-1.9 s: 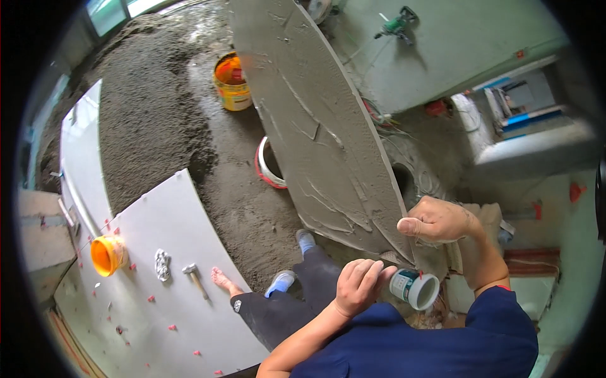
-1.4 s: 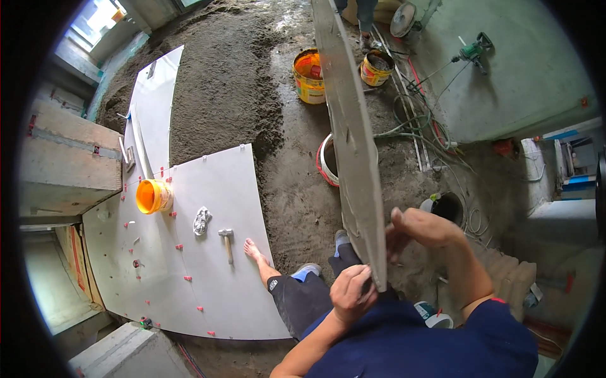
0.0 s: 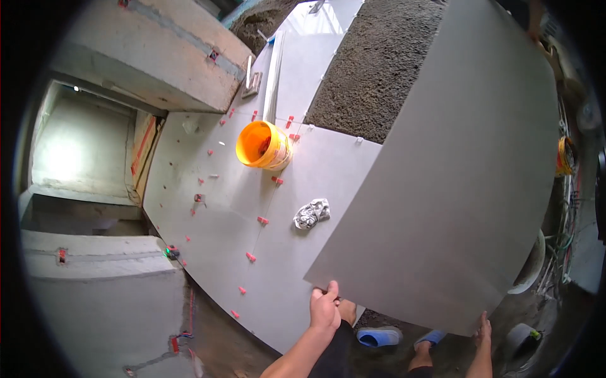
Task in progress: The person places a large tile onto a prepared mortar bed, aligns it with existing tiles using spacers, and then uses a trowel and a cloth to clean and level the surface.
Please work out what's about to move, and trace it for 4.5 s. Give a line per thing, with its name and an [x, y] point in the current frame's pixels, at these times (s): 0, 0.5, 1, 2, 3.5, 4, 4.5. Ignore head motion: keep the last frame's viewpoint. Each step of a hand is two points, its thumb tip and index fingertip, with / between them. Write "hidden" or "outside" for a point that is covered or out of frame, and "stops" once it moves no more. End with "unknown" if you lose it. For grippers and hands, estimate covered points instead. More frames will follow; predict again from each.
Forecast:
large gray floor tile: [454, 180] [459, 158] [455, 107] [398, 79] [373, 86] stops
left hand: [334, 282]/[332, 282] [331, 227]/[326, 228] [331, 173]/[326, 172] [328, 118]/[327, 120] [326, 136]/[328, 135] [323, 136]/[324, 136] [335, 135]/[330, 136]
right hand: [486, 311]/[481, 316] [507, 331]/[504, 334] [511, 291]/[508, 297] [478, 181]/[480, 193] [450, 150]/[451, 157] [448, 149]/[450, 157] [451, 151]/[454, 159]

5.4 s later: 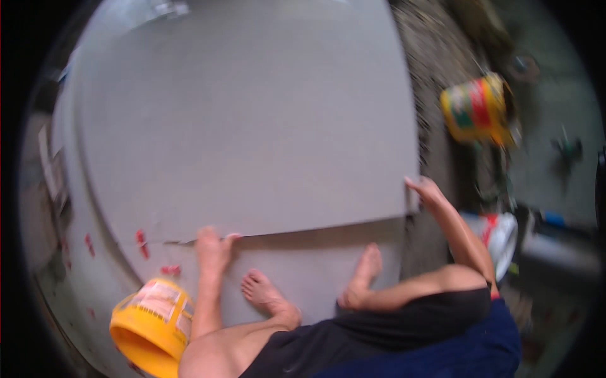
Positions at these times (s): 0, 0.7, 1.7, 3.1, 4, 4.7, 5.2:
large gray floor tile: [270, 118] [286, 130] [263, 137] [271, 22] stops
flat tile beater with white handle: [55, 180] [55, 180] [55, 180] [55, 180] [55, 180] [62, 191] hidden
left hand: [235, 235]/[216, 237] [229, 233]/[208, 235] [239, 237]/[214, 235] outside unknown
right hand: [407, 181]/[410, 186] [401, 177]/[406, 186] [402, 189]/[410, 190] [525, 277]/[519, 256] [246, 0]/[261, 12] unknown

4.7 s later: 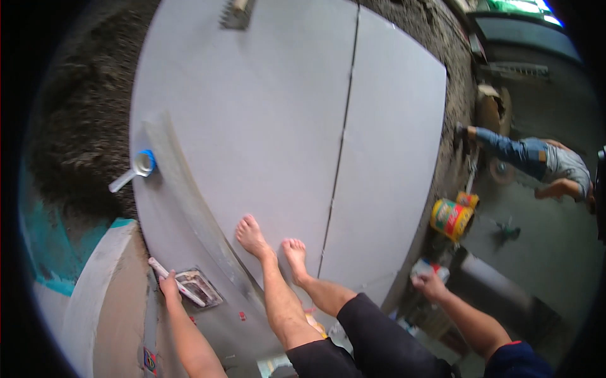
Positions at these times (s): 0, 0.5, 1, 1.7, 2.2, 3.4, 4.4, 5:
flat tile beater with white handle: [194, 287] [212, 277] [356, 106] [379, 158] [385, 161] stops
left hand: [170, 270]/[163, 272] [212, 283]/[207, 290] [336, 160]/[335, 161] [338, 171]/[335, 167] [342, 262]/[359, 255] [349, 268]/[366, 262] [382, 183]/[396, 171] [386, 244]/[371, 256]
right hand: [414, 283]/[416, 281] [405, 231]/[392, 238] [364, 278]/[367, 282] [246, 317]/[245, 324] [331, 315]/[330, 320] [337, 320]/[337, 327] [345, 297]/[346, 307] [332, 317]/[333, 326]

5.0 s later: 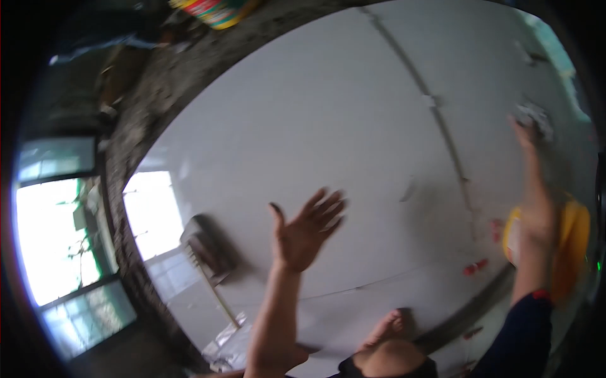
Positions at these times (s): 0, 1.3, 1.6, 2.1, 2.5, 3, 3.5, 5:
crumpled white cloth: [535, 120] [416, 161] [402, 216] [351, 130] [348, 160] [281, 35] [331, 95] [498, 330]
left hand: [272, 201]/[327, 190] [279, 233]/[289, 234] [273, 226]/[278, 228] [266, 183]/[243, 179] [275, 180]/[253, 172] [271, 180]/[253, 171] [269, 173]/[250, 166] [385, 257]/[374, 227]
right hand: [512, 114]/[527, 108] [411, 187]/[412, 167] [371, 242]/[397, 223] [337, 157]/[356, 130] [362, 191]/[353, 167] [285, 48]/[294, 40] [336, 118]/[344, 103] [491, 328]/[500, 326]

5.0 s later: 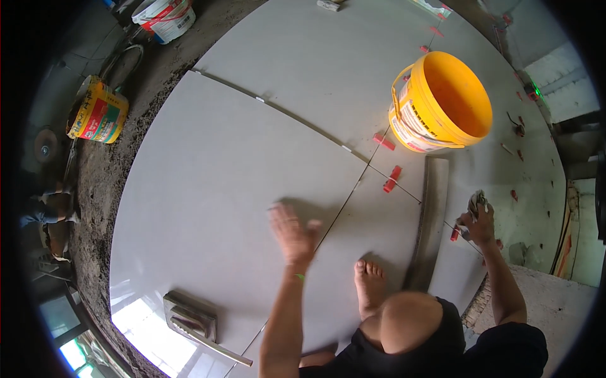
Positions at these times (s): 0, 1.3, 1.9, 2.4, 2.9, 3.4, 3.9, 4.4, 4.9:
flat tile beater with white handle: [192, 318] [185, 311] [188, 280] [100, 226] [97, 292] [164, 223] [185, 170] [159, 154] [126, 189]
left hand: [316, 223]/[288, 206] [208, 337]/[199, 344] [206, 341]/[198, 346] [216, 340]/[209, 349] [207, 318]/[196, 328] [212, 323]/[196, 332] [206, 323]/[188, 330] [205, 327]/[184, 336] [211, 323]/[195, 329]
right hand: [469, 210]/[477, 202] [189, 311]/[207, 312] [198, 277]/[216, 279] [122, 223]/[137, 221] [97, 292]/[110, 290] [162, 215]/[184, 226] [188, 171]/[209, 181] [161, 150]/[182, 154] [164, 207]/[187, 205]

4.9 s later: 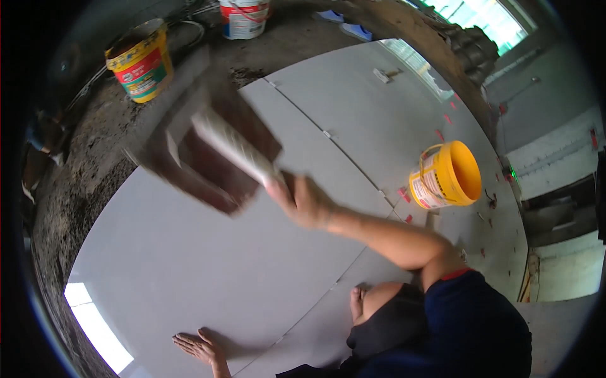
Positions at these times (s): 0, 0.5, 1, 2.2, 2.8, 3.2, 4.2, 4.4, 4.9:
yellow bucket of red leveling wedges: [446, 176] [446, 176] [446, 176] [369, 77] [366, 75] [366, 75] [366, 75] [366, 75] hidden
flat tile beater with white handle: [208, 146] [278, 212] [318, 207] [330, 216] [303, 182] [276, 140] [223, 228] [136, 255] [158, 322]
right hand: [270, 184]/[280, 193] [327, 246]/[331, 244] [343, 231]/[344, 238] [390, 103]/[371, 106] [316, 224]/[320, 222] [277, 149]/[278, 159] [246, 218]/[268, 226] [154, 251]/[179, 245] [155, 317]/[176, 315]

